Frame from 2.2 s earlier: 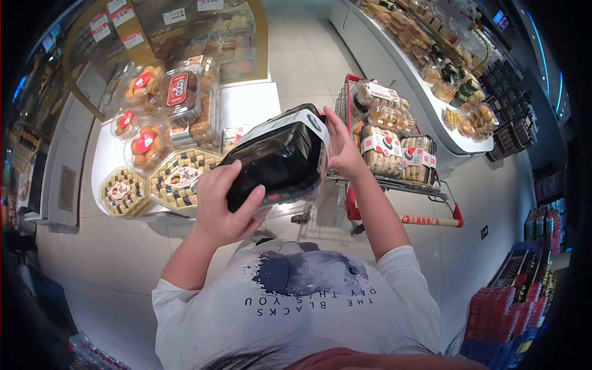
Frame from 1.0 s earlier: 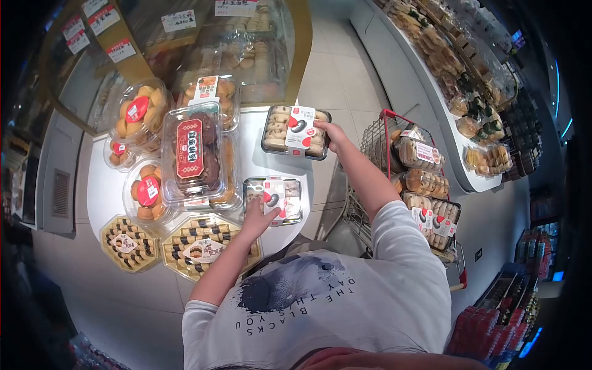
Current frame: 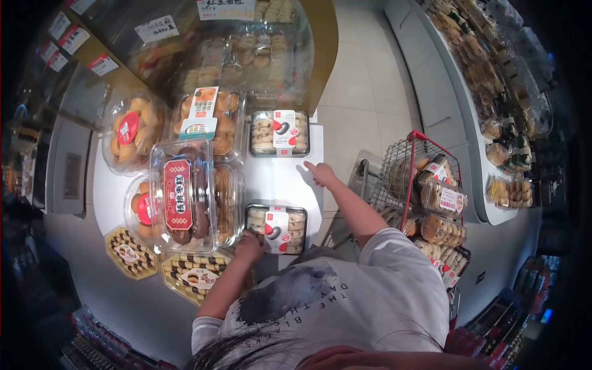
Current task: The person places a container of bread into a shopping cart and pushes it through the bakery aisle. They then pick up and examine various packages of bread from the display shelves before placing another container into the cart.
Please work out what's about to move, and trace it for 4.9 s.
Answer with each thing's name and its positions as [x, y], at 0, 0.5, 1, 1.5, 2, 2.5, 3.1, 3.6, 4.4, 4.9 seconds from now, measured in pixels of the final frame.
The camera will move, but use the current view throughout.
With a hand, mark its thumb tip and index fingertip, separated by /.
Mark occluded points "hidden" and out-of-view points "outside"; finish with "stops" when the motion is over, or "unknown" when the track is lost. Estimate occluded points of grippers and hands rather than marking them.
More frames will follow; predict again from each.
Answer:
black tray of red bean rolls: [277, 229] [295, 228] [324, 279] [303, 207] [286, 126] [280, 125] [275, 124] stops
black tray of red bean rolls: [430, 258] [430, 258] [430, 258] [430, 258] [430, 258] [430, 258] [430, 258] [430, 258] [419, 260] [419, 264]
wire shopping cart with red trim: [421, 222] [421, 222] [421, 222] [421, 222] [421, 222] [421, 222] [421, 222] [414, 234] [427, 247] [427, 247]
left hand: [269, 247]/[245, 233] [282, 258]/[267, 230] [288, 321]/[300, 329] [285, 257]/[271, 230] [284, 171]/[260, 156] [279, 194]/[263, 182] [270, 247]/[265, 226] [310, 278]/[315, 261] [345, 258]/[345, 248] [434, 212]/[423, 206]
right hand: [304, 165]/[316, 175] [316, 226]/[322, 214] [349, 252]/[331, 236] [338, 193]/[327, 190] [306, 115]/[307, 114] [319, 114]/[308, 126] [342, 153]/[335, 155] [391, 261]/[397, 258] [436, 260]/[437, 262] [431, 271]/[431, 266]

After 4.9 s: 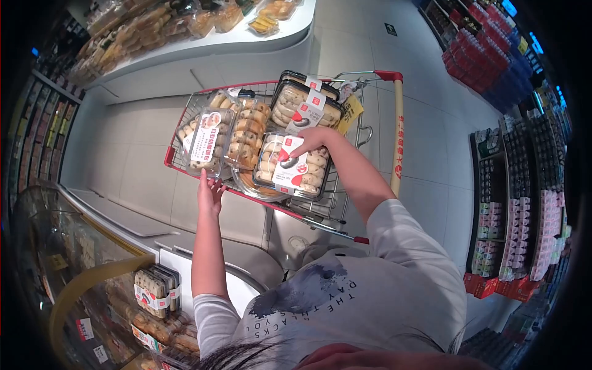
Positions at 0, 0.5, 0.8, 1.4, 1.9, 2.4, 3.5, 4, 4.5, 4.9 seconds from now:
black tray of red bean rolls: [292, 166] [300, 164] [313, 150] [245, 233] [196, 315] [209, 310] [198, 294] stops
left hand: [202, 171]/[209, 172] [253, 191]/[256, 191] [253, 207]/[256, 203] [220, 275]/[211, 251] [214, 356]/[187, 356] [211, 345]/[209, 336] [215, 322]/[218, 321] [221, 297]/[220, 290] [230, 281]/[228, 276] [230, 263]/[229, 258]
right hand: [294, 159]/[300, 145] [297, 152]/[311, 136] [318, 136]/[327, 122] [233, 224]/[220, 197] [199, 307]/[180, 289] [200, 301]/[202, 297] [184, 288]/[192, 271] [230, 159]/[235, 157] [307, 116]/[318, 90] [306, 111]/[320, 80]

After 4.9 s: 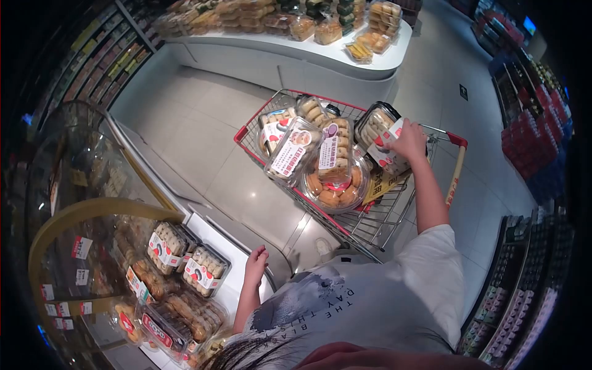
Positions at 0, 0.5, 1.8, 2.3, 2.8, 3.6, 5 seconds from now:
black tray of red bean rolls: [385, 139] [242, 206] [201, 273] [200, 274] [196, 272] stops
black tray of red bean rolls: hidden [382, 127] [382, 127] [382, 127] [382, 127] [381, 135] [203, 265]
left hand: [265, 252]/[265, 247] [242, 290]/[234, 268] [223, 308]/[201, 296] [203, 290]/[211, 288] [198, 291]/[207, 283] [236, 252]/[249, 249] [215, 297]/[201, 277]
right hand: [389, 146]/[407, 124] [250, 220]/[242, 176] [210, 268]/[194, 265] [189, 257]/[194, 252] [197, 246]/[205, 236] [393, 141]/[406, 129] [218, 273]/[221, 248]

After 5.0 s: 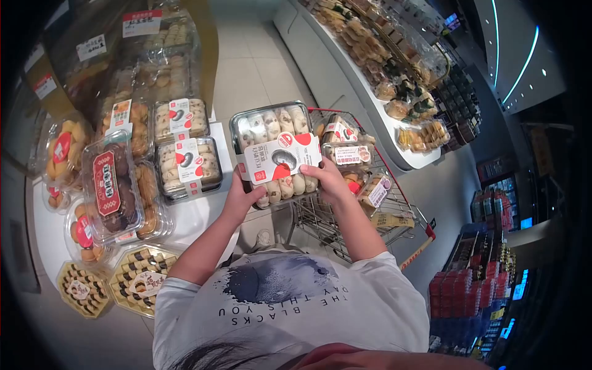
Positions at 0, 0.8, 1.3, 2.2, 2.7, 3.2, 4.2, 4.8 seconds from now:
black tray of red bean rolls: [277, 154] [213, 136] [179, 111] stops
clear bread box with purple label: [375, 193] [375, 193] [375, 193] [375, 193] [376, 190] [387, 186] [391, 180] [363, 205]
clear bread box with red-lettered label: [350, 154] [350, 154] [350, 154] [350, 154] [350, 154] [351, 156] [353, 144] [370, 168]
left hand: [263, 189]/[250, 164] [158, 172]/[167, 167] [173, 191]/[178, 184] [231, 192]/[239, 191] [315, 174]/[306, 168] [343, 155]/[335, 146] [342, 143]/[334, 147] [360, 163]/[355, 168]
right hand: [302, 169]/[302, 157] [250, 124]/[239, 130] [201, 106]/[204, 115] [334, 151]/[340, 152] [379, 181]/[391, 188] [395, 180]/[394, 184] [400, 186]/[395, 186] [376, 189]/[371, 195]

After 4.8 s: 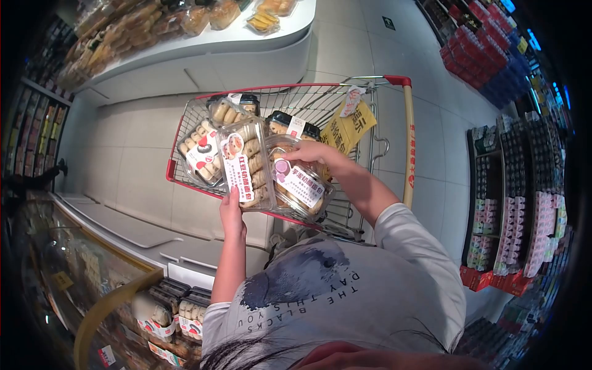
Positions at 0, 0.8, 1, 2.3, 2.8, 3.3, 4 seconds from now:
black tray of red bean rolls: [294, 128] [287, 122] [300, 116] [208, 312] [195, 320] [155, 334] [143, 329]
clear bread box with red-lettered label: [247, 166] [247, 163] [252, 159] [245, 179] stops
left hand: [232, 188]/[240, 188] [236, 176]/[232, 182] [242, 173]/[239, 178] [171, 332]/[165, 316] [217, 354]/[208, 338] outside/[179, 360] [164, 351]/[161, 351]
right hand: [286, 157]/[293, 156] [303, 138]/[305, 113] [305, 115]/[308, 92] [176, 303]/[168, 288] [187, 304]/[187, 299] [153, 329]/[158, 322] [146, 324]/[154, 310]

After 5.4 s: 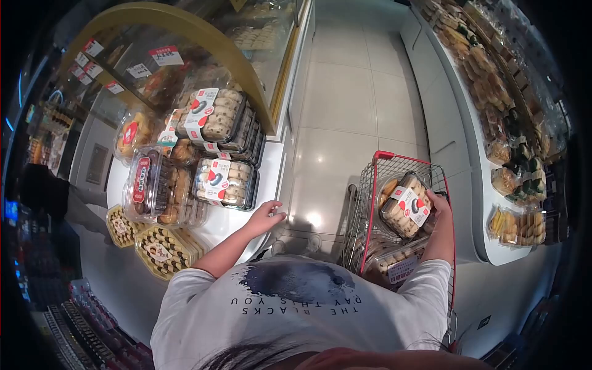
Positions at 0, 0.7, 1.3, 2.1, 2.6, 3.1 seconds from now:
black tray of red bean rolls: [407, 206] [416, 193] [305, 157] [220, 163] [245, 191] [223, 212]
left hand: [285, 215]/[281, 205] [255, 216]/[255, 208] [264, 221]/[261, 186] [197, 215]/[209, 186] [221, 223]/[233, 195] [213, 225]/[189, 196]
right hand: [428, 190]/[425, 195] [429, 181]/[450, 169] [352, 149]/[363, 136] [237, 150]/[247, 138] [199, 173]/[214, 146] [227, 235]/[184, 182]

